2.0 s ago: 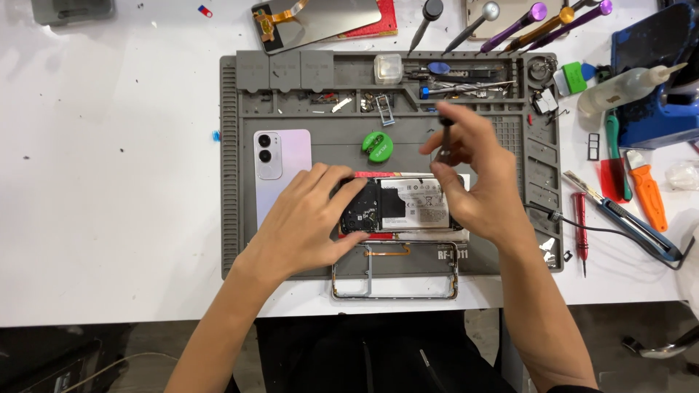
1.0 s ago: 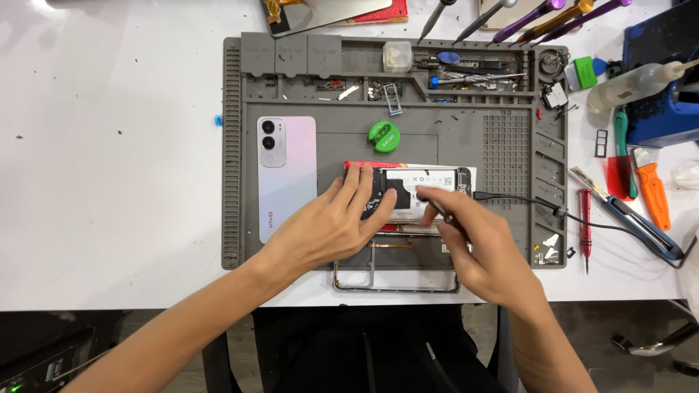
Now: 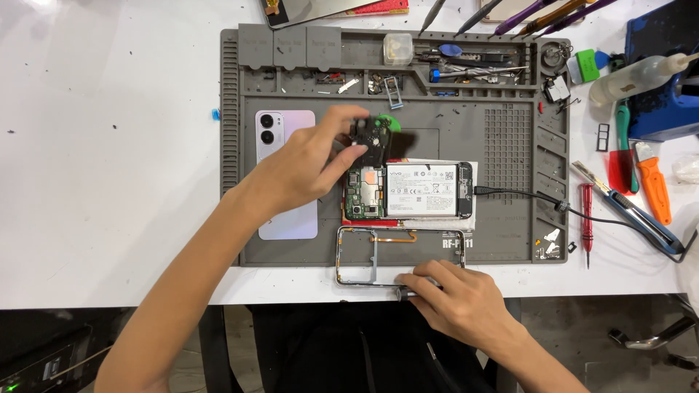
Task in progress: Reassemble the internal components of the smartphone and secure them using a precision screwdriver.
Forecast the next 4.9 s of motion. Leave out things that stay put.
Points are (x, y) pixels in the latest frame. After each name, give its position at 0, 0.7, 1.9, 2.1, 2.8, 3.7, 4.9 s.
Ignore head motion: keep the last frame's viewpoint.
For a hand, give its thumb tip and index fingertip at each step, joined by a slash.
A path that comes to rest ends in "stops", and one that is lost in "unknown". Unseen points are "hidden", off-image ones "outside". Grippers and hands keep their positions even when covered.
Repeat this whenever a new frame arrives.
gray precision screwdriver with black cap: (421, 289) (427, 291) (415, 215) (415, 208) (412, 199) (411, 211) (407, 107)
black plastic motherboard cover: (372, 141) (371, 133) (371, 133) (371, 133) (371, 133) (371, 133) (365, 127)
left hand: (360, 149)/(364, 116) (369, 293)/(366, 252) (361, 215)/(365, 213) (366, 213)/(371, 211) (368, 207)/(376, 207) (367, 206)/(376, 207) (392, 240)/(375, 210)
right hand: (412, 283)/(405, 277) (426, 275)/(413, 274) (411, 216)/(403, 211) (408, 210)/(401, 204) (400, 207)/(394, 199) (405, 211)/(398, 206) (379, 132)/(390, 102)

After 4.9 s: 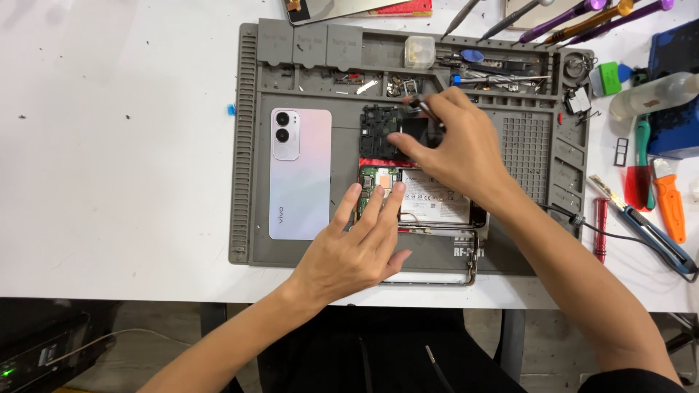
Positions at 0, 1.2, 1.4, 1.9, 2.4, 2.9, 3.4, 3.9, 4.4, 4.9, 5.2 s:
gray precision screwdriver with black cap: (428, 112) (419, 215) (419, 215) (426, 205) (420, 213) (414, 209) (499, 135) (576, 208) (524, 249) (486, 245) (463, 207)
black plastic motherboard cover: (384, 131) (383, 194) stops
left hand: (408, 247)/(391, 216) (382, 225)/(387, 163) (380, 224)/(386, 159) (379, 229)/(384, 166) (378, 221)/(382, 180) (381, 213)/(383, 174) (367, 179)/(368, 177) (387, 218)/(380, 217) (406, 245)/(413, 240) (396, 241)/(402, 236) (390, 232)/(392, 225)
right hand: (398, 136)/(411, 106) (409, 190)/(399, 195) (410, 195)/(401, 197) (422, 205)/(407, 197) (415, 207)/(403, 202) (409, 210)/(405, 205) (487, 150)/(485, 124) (534, 198)/(689, 203) (505, 250)/(628, 250) (469, 241)/(558, 247) (438, 214)/(523, 185)

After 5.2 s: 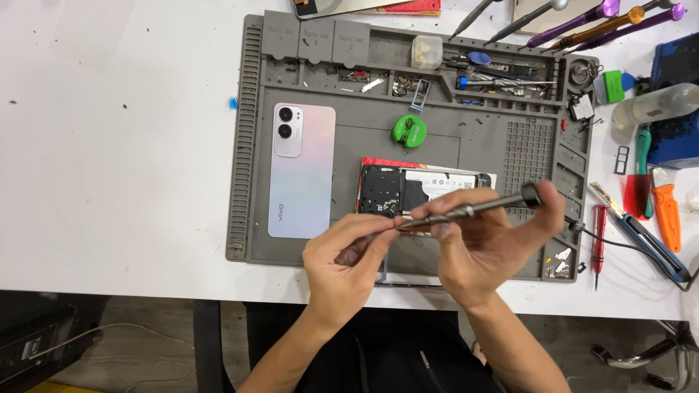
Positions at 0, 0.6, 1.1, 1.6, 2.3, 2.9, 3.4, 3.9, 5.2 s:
gray precision screwdriver with black cap: (470, 210) (404, 177) (397, 179) (421, 182) (464, 198) (451, 177) (406, 175) (396, 188) (402, 176)
left hand: (393, 233)/(394, 225) (388, 225)/(380, 203) (389, 230)/(379, 211) (374, 205)/(361, 188) (385, 224)/(386, 219) (396, 219)/(378, 186) (363, 198)/(361, 186) (356, 200)/(359, 192) (365, 252)/(373, 228)
right hand: (443, 216)/(533, 189) (402, 184)/(431, 165) (389, 187)/(429, 155) (407, 197)/(468, 160) (447, 207)/(528, 175) (418, 191)/(505, 152) (392, 185)/(445, 147) (385, 193)/(396, 182) (417, 179)/(434, 160)

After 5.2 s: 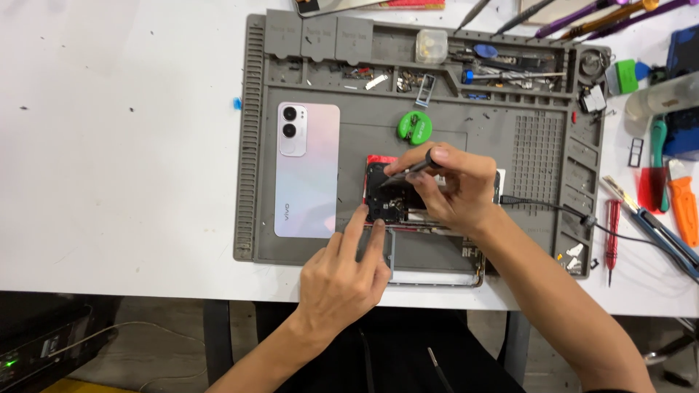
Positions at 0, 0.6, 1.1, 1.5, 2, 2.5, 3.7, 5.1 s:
left hand: (371, 249)/(379, 226) (368, 215)/(368, 206) (369, 216)/(370, 213) (369, 217)/(370, 216) (367, 214)/(368, 206) (378, 232)/(380, 224) (373, 231)/(365, 243) (374, 225)/(370, 234)
right hand: (422, 175)/(438, 156) (413, 168)/(439, 138) (412, 169)/(438, 139) (411, 170)/(437, 140) (411, 168)/(436, 139) (414, 170)/(437, 141) (414, 168)/(439, 140) (416, 165)/(442, 136)

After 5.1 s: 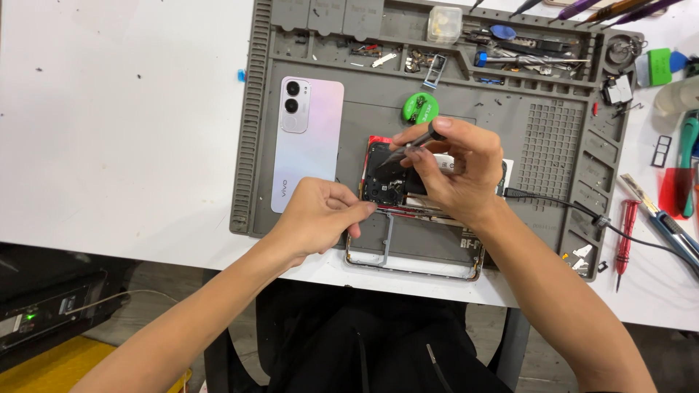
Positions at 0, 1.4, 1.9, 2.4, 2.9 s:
gray precision screwdriver with black cap: (407, 147) (409, 149) (384, 167) (397, 169) (383, 165)
opened smartphone body with white battery: (434, 180) (435, 181) (426, 189) (426, 184) (421, 187)
left hand: (370, 209)/(366, 218) (374, 212)/(370, 222) (359, 168)/(395, 156) (365, 169)/(384, 142) (369, 176)/(385, 143)
right hand: (416, 148)/(443, 117) (417, 151)/(445, 122) (379, 172)/(383, 156) (392, 169)/(409, 166) (381, 172)/(398, 154)

